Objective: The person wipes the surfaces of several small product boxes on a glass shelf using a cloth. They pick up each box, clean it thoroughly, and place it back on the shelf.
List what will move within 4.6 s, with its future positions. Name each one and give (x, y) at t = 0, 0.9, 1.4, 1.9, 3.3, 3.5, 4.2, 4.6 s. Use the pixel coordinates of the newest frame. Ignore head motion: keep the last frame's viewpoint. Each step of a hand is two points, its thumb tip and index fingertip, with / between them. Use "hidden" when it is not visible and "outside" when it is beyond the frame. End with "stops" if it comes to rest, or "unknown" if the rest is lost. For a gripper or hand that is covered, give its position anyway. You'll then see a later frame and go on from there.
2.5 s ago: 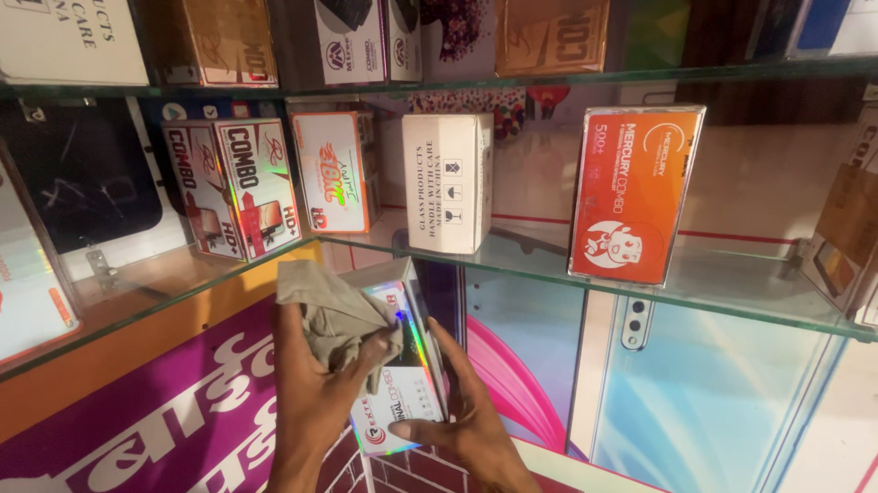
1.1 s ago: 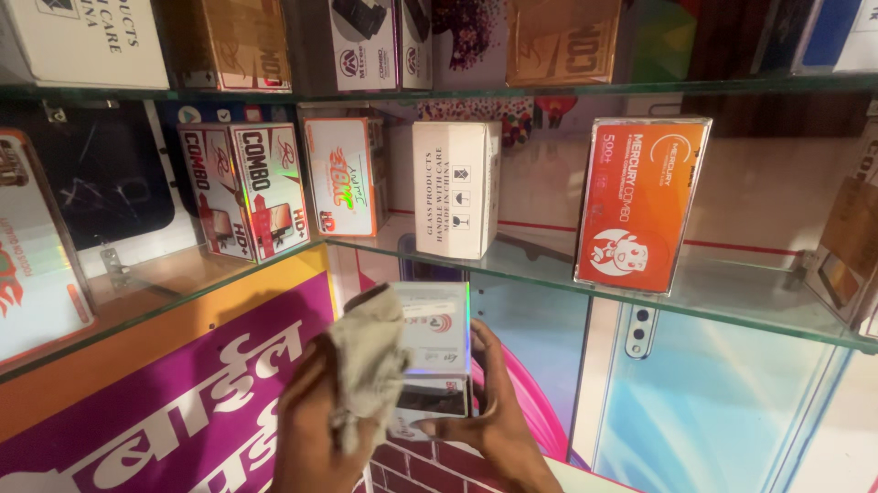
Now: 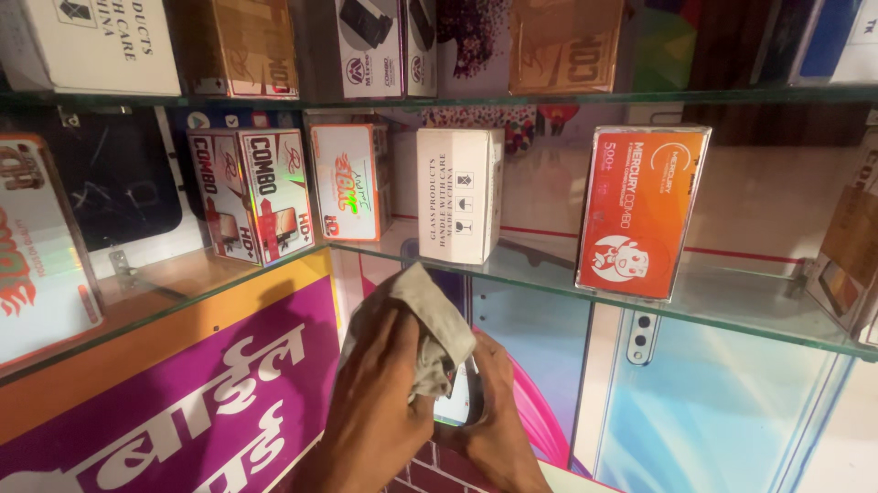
grey-beige cleaning cloth: (432, 322) (415, 297) (381, 307) (402, 315) (300, 322) (360, 353) (450, 346) (428, 330)
white holographic box with phone picture: (442, 377) (409, 390) (406, 388) (420, 380) (411, 373) (411, 375) (451, 364) (449, 369)
left hand: (423, 381)/(406, 300) (425, 316)/(406, 261) (376, 323)/(374, 293) (403, 352)/(406, 305) (217, 287)/(254, 266) (339, 285)/(329, 314) (445, 359)/(436, 325) (426, 343)/(413, 304)
right hand: (423, 435)/(459, 331) (418, 455)/(440, 348) (426, 457)/(444, 342) (426, 448)/(437, 324) (441, 445)/(456, 327) (438, 452)/(448, 332) (447, 430)/(474, 323) (446, 436)/(466, 319)

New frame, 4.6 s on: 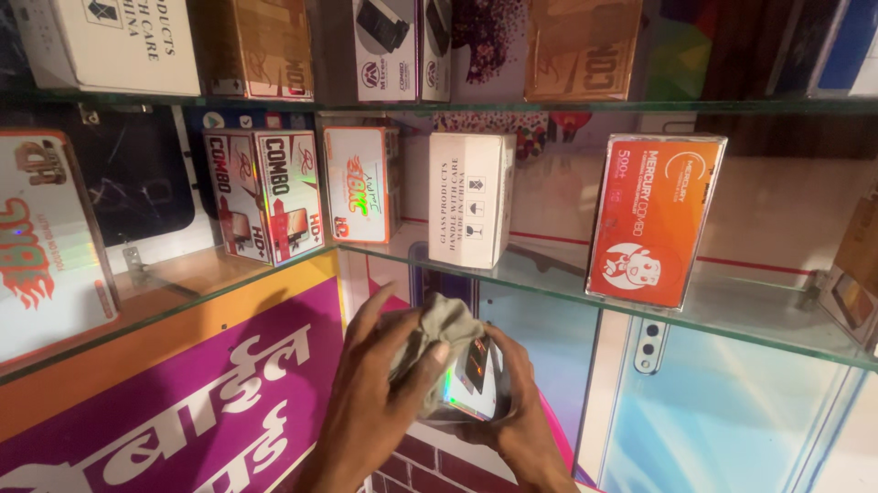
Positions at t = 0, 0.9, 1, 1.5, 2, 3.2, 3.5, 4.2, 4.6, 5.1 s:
grey-beige cleaning cloth: (442, 333) (414, 324) (422, 326) (390, 337) (393, 341) (418, 321) (392, 335) (427, 330) (416, 330) (362, 307)
white holographic box with phone picture: (460, 373) (452, 362) (454, 362) (446, 362) (447, 362) (454, 372) (455, 363) (455, 362) (452, 364) (438, 334)
left hand: (440, 345)/(426, 306) (407, 334)/(400, 295) (414, 351)/(409, 305) (385, 355)/(384, 292) (397, 348)/(389, 295) (421, 335)/(407, 298) (402, 339)/(396, 296) (427, 355)/(427, 315) (418, 351)/(411, 305) (365, 334)/(362, 272)
right hand: (456, 440)/(477, 323) (460, 438)/(481, 320) (462, 440)/(486, 322) (462, 437)/(494, 322) (460, 443)/(483, 321) (463, 448)/(487, 330) (469, 443)/(498, 324) (454, 440)/(481, 326) (452, 441)/(478, 327) (450, 415)/(478, 293)

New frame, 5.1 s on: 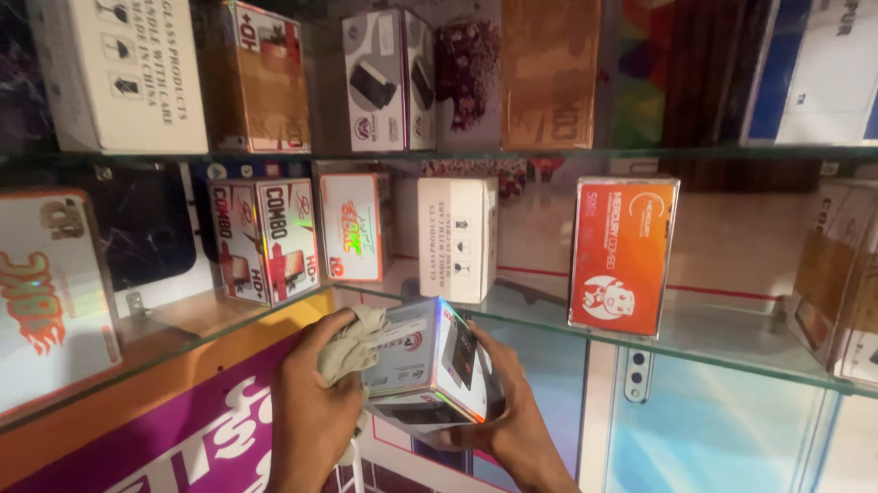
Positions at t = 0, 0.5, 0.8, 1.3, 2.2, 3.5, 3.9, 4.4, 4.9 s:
grey-beige cleaning cloth: (357, 346) (355, 324) (322, 373) (363, 385) (330, 278) (355, 49) outside outside outside
white holographic box with phone picture: (428, 370) (426, 347) (423, 339) (424, 309) (398, 174) outside outside outside outside
left hand: (359, 372)/(356, 313) (331, 296)/(349, 302) (332, 345)/(319, 295) (391, 355)/(378, 317) (373, 216)/(346, 164) outside outside outside outside
right hand: (441, 450)/(465, 329) (435, 414)/(465, 300) (432, 383)/(473, 288) (442, 325)/(477, 263) (424, 262)/(452, 123) outside outside outside outside

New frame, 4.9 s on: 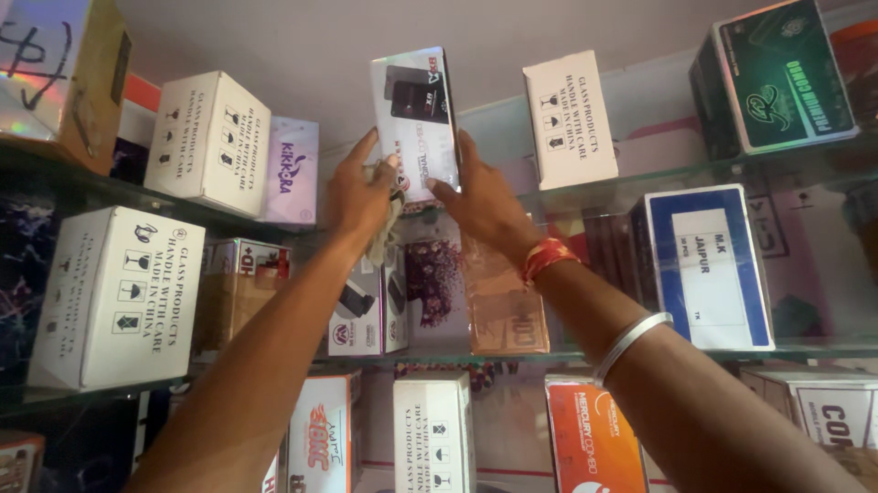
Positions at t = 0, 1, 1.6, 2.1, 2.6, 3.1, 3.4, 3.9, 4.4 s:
grey-beige cleaning cloth: (386, 219) (394, 226) (385, 242) (390, 246) (394, 257) stops
white holographic box with phone picture: (416, 127) (437, 148) (435, 149) (434, 151) (435, 155) stops
left hand: (397, 159)/(378, 128) (412, 169)/(395, 144) (407, 200)/(403, 211) (407, 209)/(406, 220) (408, 208)/(409, 218) (401, 217)/(408, 218) (399, 216)/(403, 215) (399, 217)/(401, 223) (404, 216)/(393, 223)
right hand: (433, 183)/(463, 128) (454, 188)/(473, 149) (458, 192)/(459, 184) (451, 192)/(460, 198) (444, 193)/(468, 207) (452, 201)/(463, 197) (451, 202)/(462, 197) (450, 202)/(461, 200) (457, 203)/(460, 198)

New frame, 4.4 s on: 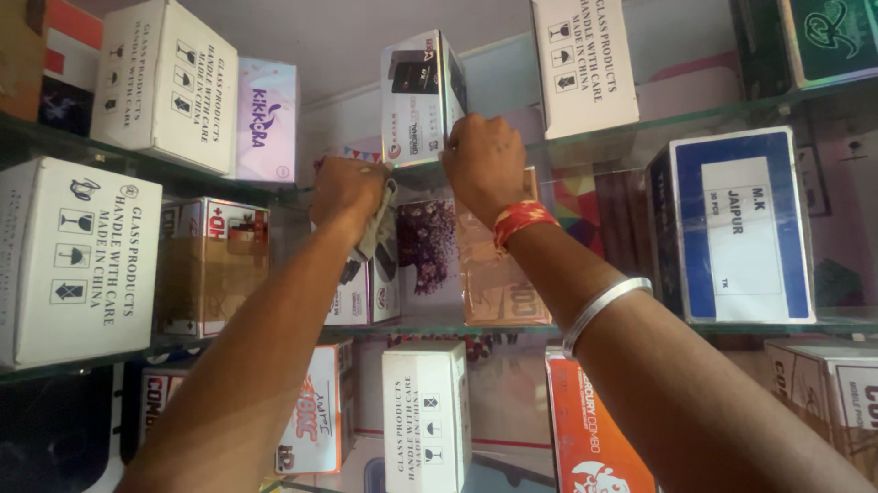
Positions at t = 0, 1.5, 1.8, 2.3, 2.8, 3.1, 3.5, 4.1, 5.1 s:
grey-beige cleaning cloth: (377, 219) (350, 229) (352, 236) (345, 243) (338, 246) (338, 240) (333, 224) hidden (100, 124)
left hand: (388, 167)/(377, 176) (369, 192)/(379, 168) (380, 203)/(381, 170) (373, 213)/(380, 168) (361, 216)/(369, 170) (361, 213)/(369, 172) (348, 210)/(348, 160) (224, 157)/(233, 145) (187, 152)/(194, 147)
right hand: (448, 152)/(451, 147) (441, 154)/(451, 151) (444, 153)/(452, 151) (448, 154)/(453, 151) (430, 161)/(457, 131) (421, 169)/(456, 121) (355, 142)/(371, 102) (282, 126)/(291, 107) (274, 137)/(284, 124)

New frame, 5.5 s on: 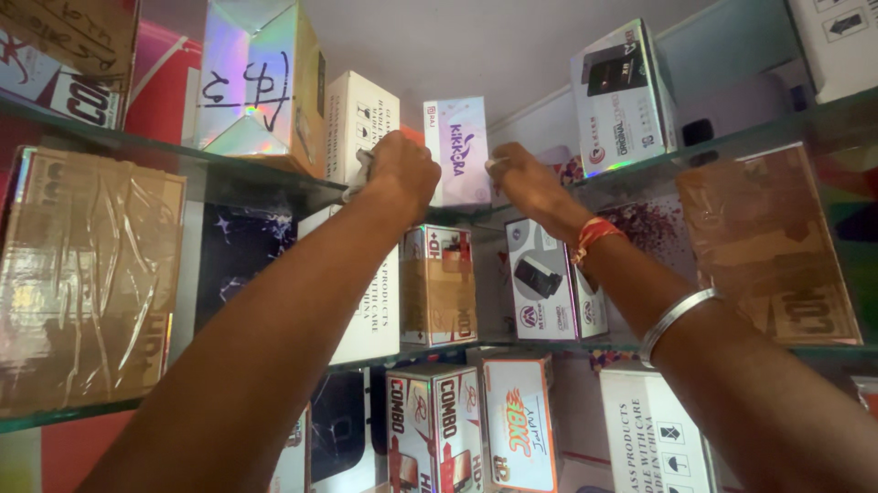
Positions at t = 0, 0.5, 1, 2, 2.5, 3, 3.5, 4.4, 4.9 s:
grey-beige cleaning cloth: (359, 175) (460, 216) (473, 213) (484, 223) (492, 233) (466, 243) (527, 186) (546, 264) (585, 375)
lilac Kikkora box: (457, 152) (454, 146) (459, 140) (462, 130) (467, 111) (483, 150) (511, 211) (543, 284) (532, 330)
left hand: (410, 204)/(411, 184) (466, 175)/(453, 169) (476, 180)/(459, 176) (513, 173)/(420, 150) (512, 174)/(411, 136) (496, 192)/(434, 166) (510, 156)/(443, 148) (541, 262)/(513, 243) (604, 425)/(571, 351)
right hand: (492, 163)/(496, 156) (496, 167)/(495, 159) (511, 148)/(494, 165) (529, 139)/(519, 151) (506, 150)/(511, 160) (525, 180)/(509, 192) (572, 219)/(537, 218) (622, 290)/(561, 291) (621, 354)/(561, 342)

